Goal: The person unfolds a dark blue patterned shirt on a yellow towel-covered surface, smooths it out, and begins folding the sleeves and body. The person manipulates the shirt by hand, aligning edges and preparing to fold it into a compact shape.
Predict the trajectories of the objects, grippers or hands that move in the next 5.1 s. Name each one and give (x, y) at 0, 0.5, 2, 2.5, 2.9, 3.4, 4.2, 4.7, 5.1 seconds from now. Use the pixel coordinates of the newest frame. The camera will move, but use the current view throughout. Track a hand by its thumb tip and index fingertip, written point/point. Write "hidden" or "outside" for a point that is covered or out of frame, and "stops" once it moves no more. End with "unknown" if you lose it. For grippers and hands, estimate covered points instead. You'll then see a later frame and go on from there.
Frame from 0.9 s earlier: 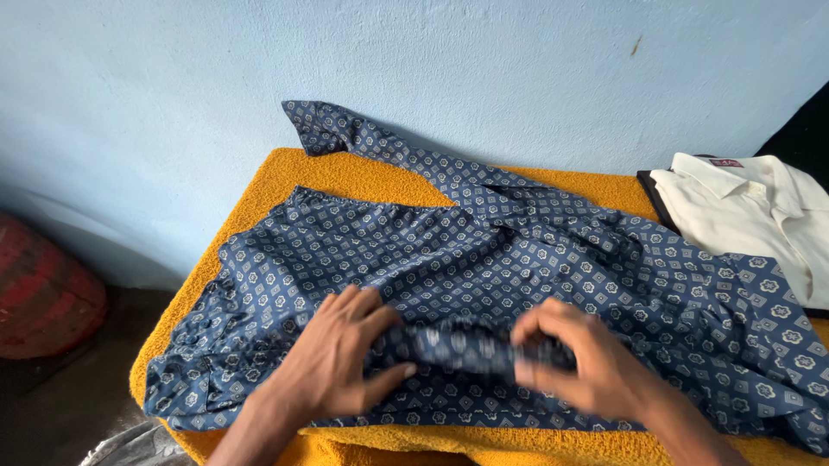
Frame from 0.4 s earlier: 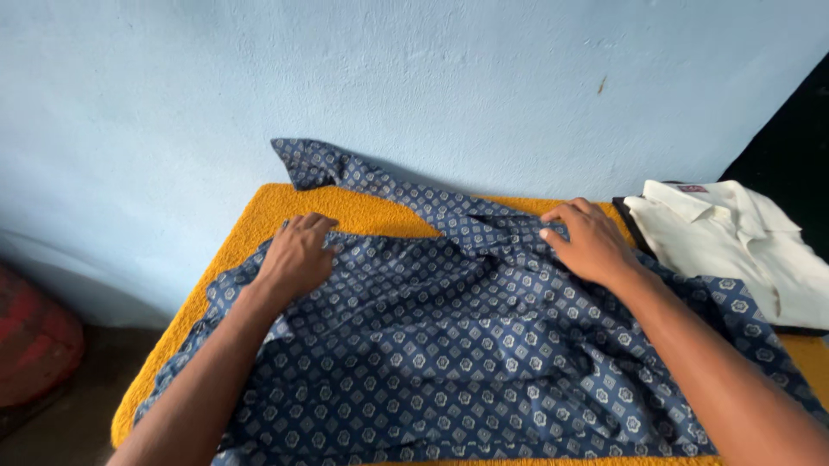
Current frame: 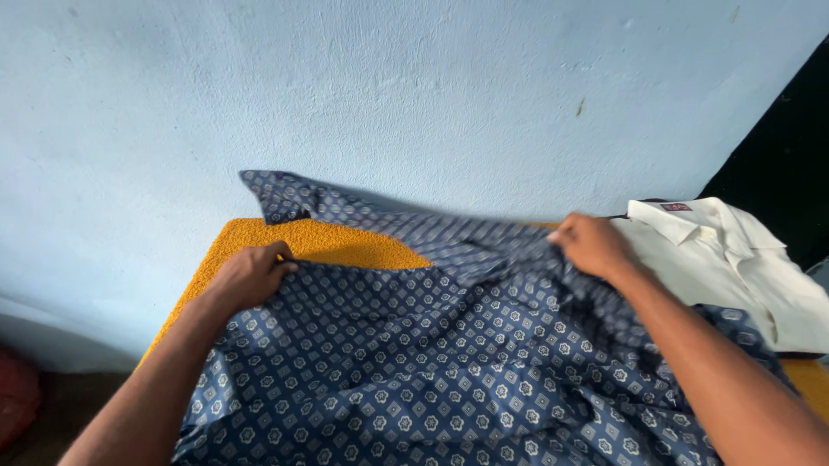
dark blue patterned shirt: (447, 356) (462, 344) (417, 322) (413, 322) (423, 322) (422, 326) (426, 326) (424, 326) (408, 331)
left hand: (296, 263)/(287, 262) (292, 244)/(275, 251) (180, 342)/(123, 332) (151, 353)/(160, 323) (219, 368)/(217, 356) (274, 398)/(204, 376) (235, 345)/(209, 337) (196, 378)/(161, 367) outside/(259, 436)
right hand: (551, 238)/(563, 235) (579, 223)/(579, 218) outside/(310, 442) (330, 462)/(326, 439) (341, 460)/(325, 437) (349, 452)/(326, 432) (344, 448)/(325, 432) (339, 450)/(320, 429) (341, 452)/(314, 420)

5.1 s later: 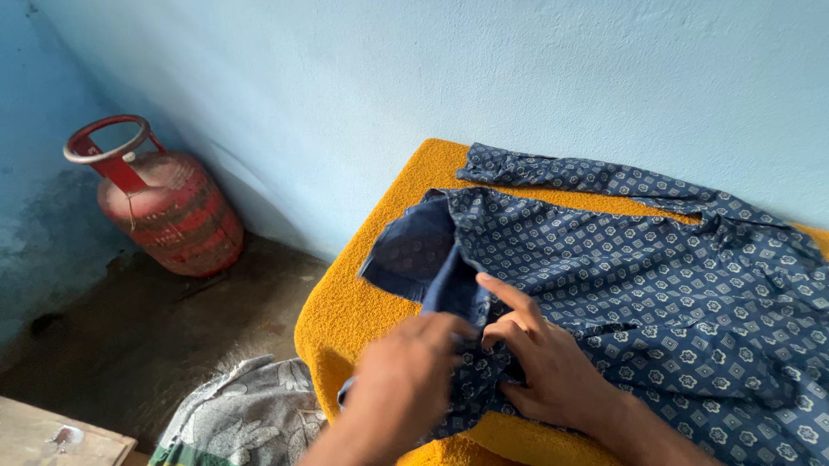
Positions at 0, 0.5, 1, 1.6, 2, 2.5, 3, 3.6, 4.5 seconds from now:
dark blue patterned shirt: (622, 300) (620, 299) (618, 301) (623, 307) (629, 307) (626, 309) (632, 311) stops
left hand: (450, 363)/(461, 337) (419, 328)/(398, 311) (382, 324)/(409, 308) (405, 325)/(402, 306) (377, 268)/(369, 270) (451, 366)/(444, 338) (431, 326)/(427, 321) (433, 229)/(399, 241) (425, 201)/(397, 198)
right hand: (507, 382)/(493, 345) (519, 360)/(511, 349) (516, 353)/(503, 342) (514, 353)/(504, 343) (523, 367)/(513, 358) (517, 364)/(512, 350) (518, 354)/(506, 345) (516, 348)/(485, 338) (507, 351)/(490, 339)

